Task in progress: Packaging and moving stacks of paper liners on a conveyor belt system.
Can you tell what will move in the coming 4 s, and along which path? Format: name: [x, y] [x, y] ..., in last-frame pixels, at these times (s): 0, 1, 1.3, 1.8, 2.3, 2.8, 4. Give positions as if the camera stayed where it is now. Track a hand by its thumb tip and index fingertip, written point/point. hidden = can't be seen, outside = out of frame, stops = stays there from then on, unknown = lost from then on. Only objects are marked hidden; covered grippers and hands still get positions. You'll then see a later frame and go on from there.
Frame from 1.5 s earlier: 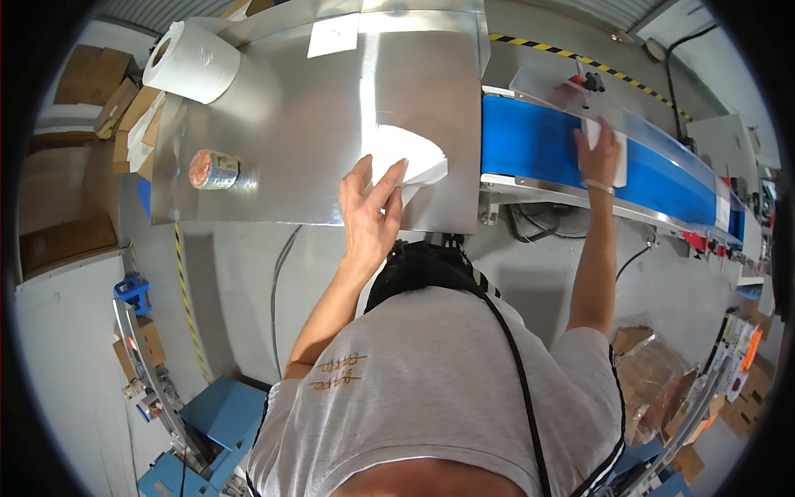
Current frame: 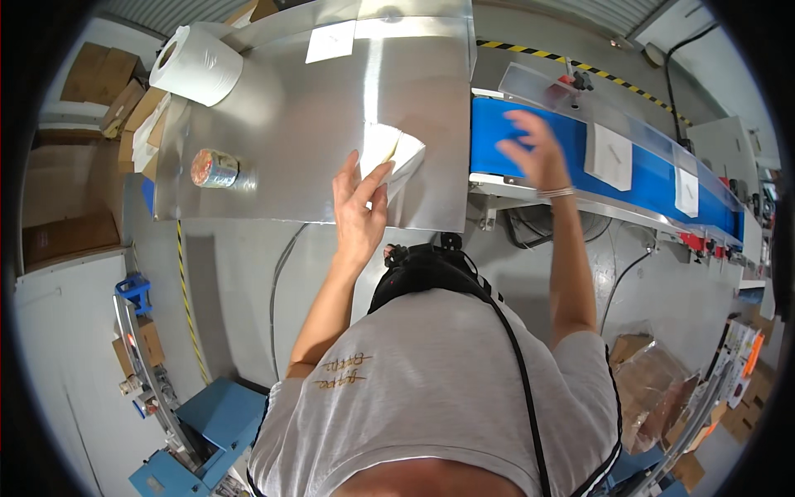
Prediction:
white paper liner stack: hidden [571, 146] [632, 166] [688, 192] [688, 192] [688, 192] hidden
white paper liner stack: [390, 158] [396, 156] [443, 148] [544, 175] [629, 164] [686, 192] [686, 192]
left hand: [381, 189]/[389, 164] [366, 172]/[374, 153] [400, 172]/[414, 152] [490, 163]/[501, 141] [474, 172]/[479, 150] [476, 193]/[478, 185] [492, 227]/[493, 222]
right hand: [508, 147]/[519, 116] [580, 138]/[585, 139] [630, 155]/[644, 154] [524, 179]/[522, 145] [638, 152]/[644, 154] [548, 273]/[540, 276] [385, 340]/[384, 337]

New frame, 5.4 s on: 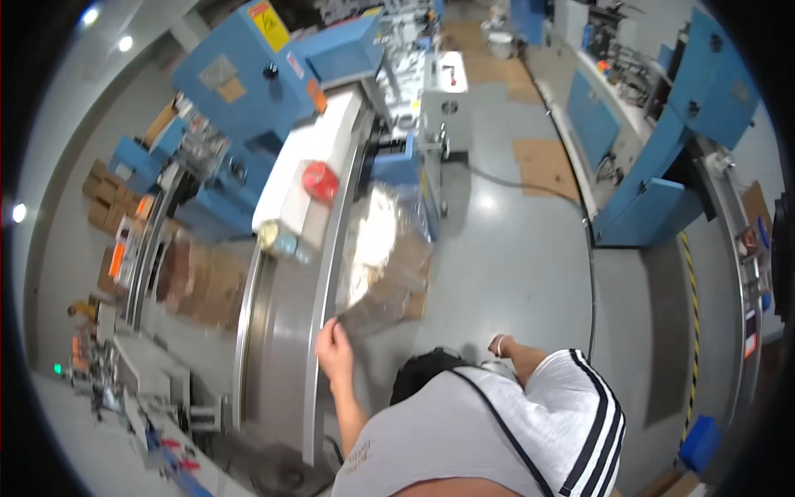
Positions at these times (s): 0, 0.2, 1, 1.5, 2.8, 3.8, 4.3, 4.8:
loose white scrap paper: hidden hidden hidden hidden hidden [382, 258] [384, 272] [365, 288]
left hand: [340, 324]/[337, 318] [311, 314]/[309, 310] [309, 325]/[315, 324] [296, 322]/[297, 322] [299, 290]/[300, 291] [391, 262]/[387, 276] [380, 278]/[368, 283] [329, 293]/[334, 292]
right hand: [498, 357]/[495, 355] [476, 333]/[479, 333] [437, 306]/[442, 305] [453, 260]/[452, 261] [497, 325]/[499, 329] [530, 336]/[532, 344] [507, 288]/[508, 295] [512, 304]/[513, 308]

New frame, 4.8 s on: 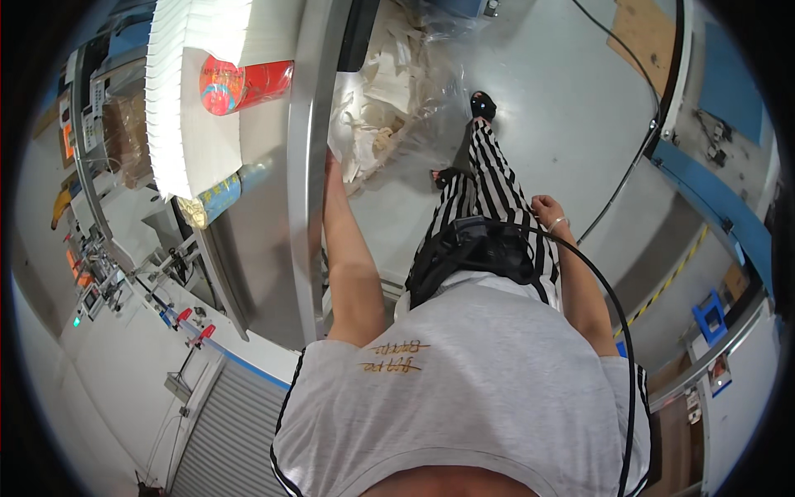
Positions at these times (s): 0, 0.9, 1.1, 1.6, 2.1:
loose white scrap paper: [344, 134] [361, 121] stops
left hand: [296, 154]/[302, 143] [378, 144]/[376, 133] [370, 137]/[362, 126] [368, 133]/[364, 114] [358, 165]/[344, 164]

